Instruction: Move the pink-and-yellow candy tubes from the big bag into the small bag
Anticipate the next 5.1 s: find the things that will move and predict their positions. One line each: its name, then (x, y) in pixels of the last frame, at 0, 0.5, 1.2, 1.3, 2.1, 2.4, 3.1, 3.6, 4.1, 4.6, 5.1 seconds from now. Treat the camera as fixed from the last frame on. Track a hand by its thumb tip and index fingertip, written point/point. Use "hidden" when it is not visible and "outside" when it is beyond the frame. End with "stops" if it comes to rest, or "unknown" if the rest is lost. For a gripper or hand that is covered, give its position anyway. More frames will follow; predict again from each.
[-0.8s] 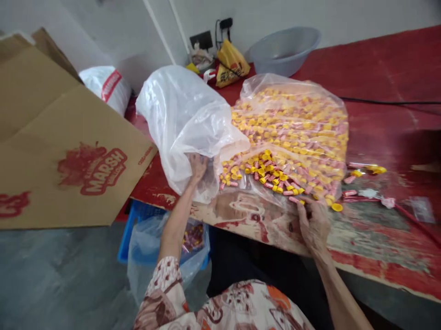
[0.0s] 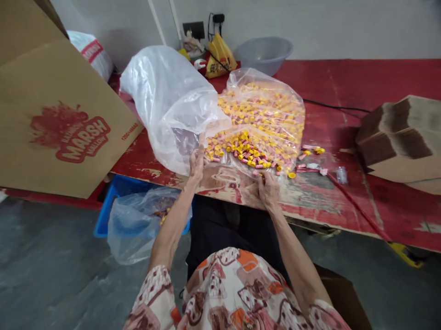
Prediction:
pink-and-yellow candy tube: hidden hidden (260, 191) (260, 192) (239, 186) hidden hidden hidden hidden hidden (229, 186)
left hand: (202, 141)/(202, 153) (248, 166)/(241, 175) (262, 187)/(255, 188) (260, 187)/(254, 188) (242, 180)/(234, 169) (247, 183)/(247, 171) (257, 182)/(257, 171) (251, 186)/(254, 181) (211, 167)/(213, 162) (192, 152)/(191, 153) (233, 171)/(230, 169)
right hand: (259, 171)/(257, 173) (252, 171)/(251, 169) (265, 159)/(249, 167) (268, 162)/(253, 169) (265, 167)/(260, 160) (263, 169)/(257, 162) (263, 167)/(255, 162) (261, 172)/(255, 164) (260, 171)/(257, 167) (260, 172)/(259, 170) (247, 171)/(248, 171)

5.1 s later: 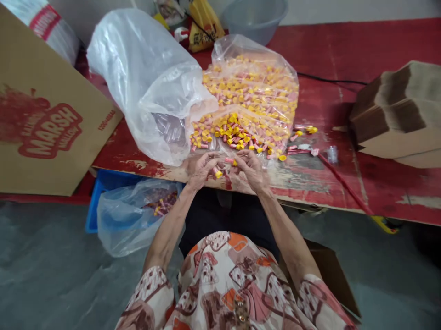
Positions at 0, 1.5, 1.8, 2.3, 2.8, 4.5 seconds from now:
pink-and-yellow candy tube: (218, 173) (209, 183) hidden hidden hidden hidden
pink-and-yellow candy tube: (232, 161) (211, 170) hidden hidden hidden hidden
left hand: (220, 157)/(218, 156) (206, 171)/(206, 166) (162, 195)/(160, 191) (182, 136)/(183, 130) unknown
right hand: (234, 156)/(237, 156) (245, 150)/(241, 146) (238, 152)/(235, 148) (236, 156)/(230, 152) (231, 153)/(228, 153) (253, 149)/(246, 151)

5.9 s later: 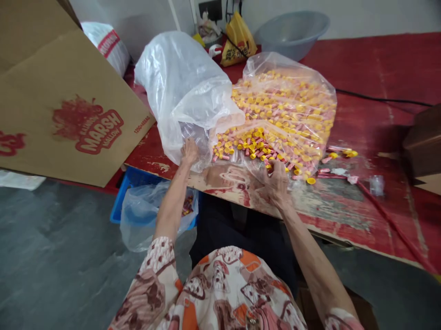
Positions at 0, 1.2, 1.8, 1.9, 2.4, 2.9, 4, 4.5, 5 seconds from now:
pink-and-yellow candy tube: hidden (240, 192) (250, 201) (250, 203) (249, 201) hidden hidden hidden hidden
pink-and-yellow candy tube: hidden (260, 182) (270, 190) (270, 191) (265, 191) hidden hidden hidden hidden
right hand: (265, 169)/(263, 164) (271, 153)/(256, 164) (271, 152)/(255, 165) (269, 154)/(255, 166) (281, 159)/(269, 166) (279, 175)/(279, 169) (281, 163)/(252, 157) (240, 165)/(209, 163) (268, 163)/(245, 163)

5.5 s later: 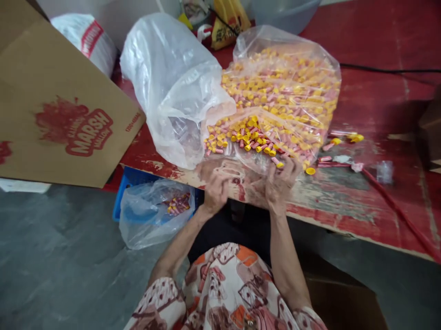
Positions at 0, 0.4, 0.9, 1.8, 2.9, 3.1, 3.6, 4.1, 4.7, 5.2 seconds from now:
pink-and-yellow candy tube: hidden (272, 159) (247, 166) (244, 173) (197, 156) (190, 153) (226, 182) hidden hidden hidden
pink-and-yellow candy tube: hidden hidden hidden hidden (267, 165) (257, 164) (241, 175) (242, 176) hidden hidden
left hand: (224, 178)/(229, 177) (184, 141)/(183, 134) (228, 156)/(224, 155) (247, 170)/(242, 170) unknown
right hand: (272, 164)/(273, 159) (271, 164)/(270, 158) (246, 166)/(242, 162) (262, 154)/(262, 152) (264, 166)/(262, 163) (253, 166)/(253, 164) (245, 175)/(243, 166) (291, 176)/(279, 170) (287, 178)/(279, 171) (286, 177)/(282, 174)

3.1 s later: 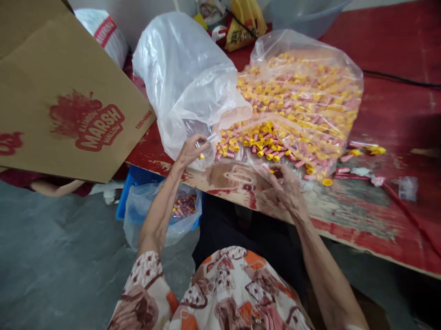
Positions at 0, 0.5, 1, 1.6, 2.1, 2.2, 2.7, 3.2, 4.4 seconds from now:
pink-and-yellow candy tube: (201, 156) (238, 189) hidden hidden hidden hidden hidden hidden hidden
pink-and-yellow candy tube: (271, 171) (254, 182) (255, 183) hidden hidden hidden hidden hidden hidden
left hand: (208, 145)/(207, 144) (249, 176)/(249, 175) (254, 181)/(254, 180) (257, 181)/(255, 181) (200, 188)/(200, 185) (184, 195)/(184, 191) (198, 123)/(197, 120) unknown
right hand: (267, 173)/(267, 172) (259, 183)/(257, 173) (307, 186)/(294, 179) (303, 188)/(293, 180) (303, 188)/(296, 183) (303, 188)/(296, 183) (298, 185)/(294, 182) (277, 162)/(277, 162) (266, 155)/(265, 153)

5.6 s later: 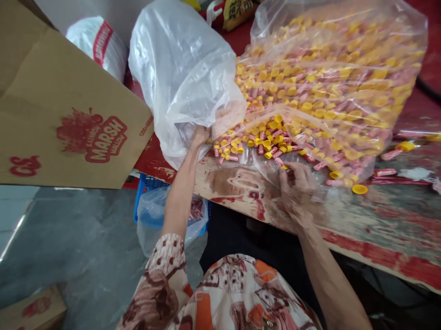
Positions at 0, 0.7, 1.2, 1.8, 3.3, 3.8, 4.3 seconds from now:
pink-and-yellow candy tube: hidden (205, 159) (237, 177) (238, 200) hidden hidden hidden
pink-and-yellow candy tube: (281, 164) (282, 168) (277, 172) (271, 186) (258, 183) hidden hidden
left hand: (213, 126)/(211, 130) (212, 143)/(211, 138) (255, 157)/(252, 145) (262, 192)/(264, 180) (255, 177)/(253, 179) (262, 182)/(260, 183) unknown
right hand: (282, 170)/(279, 165) (284, 171)/(279, 169) (280, 172)/(275, 173) (276, 187)/(272, 188) (297, 180)/(288, 175) (298, 182)/(287, 177) (304, 187)/(295, 183)

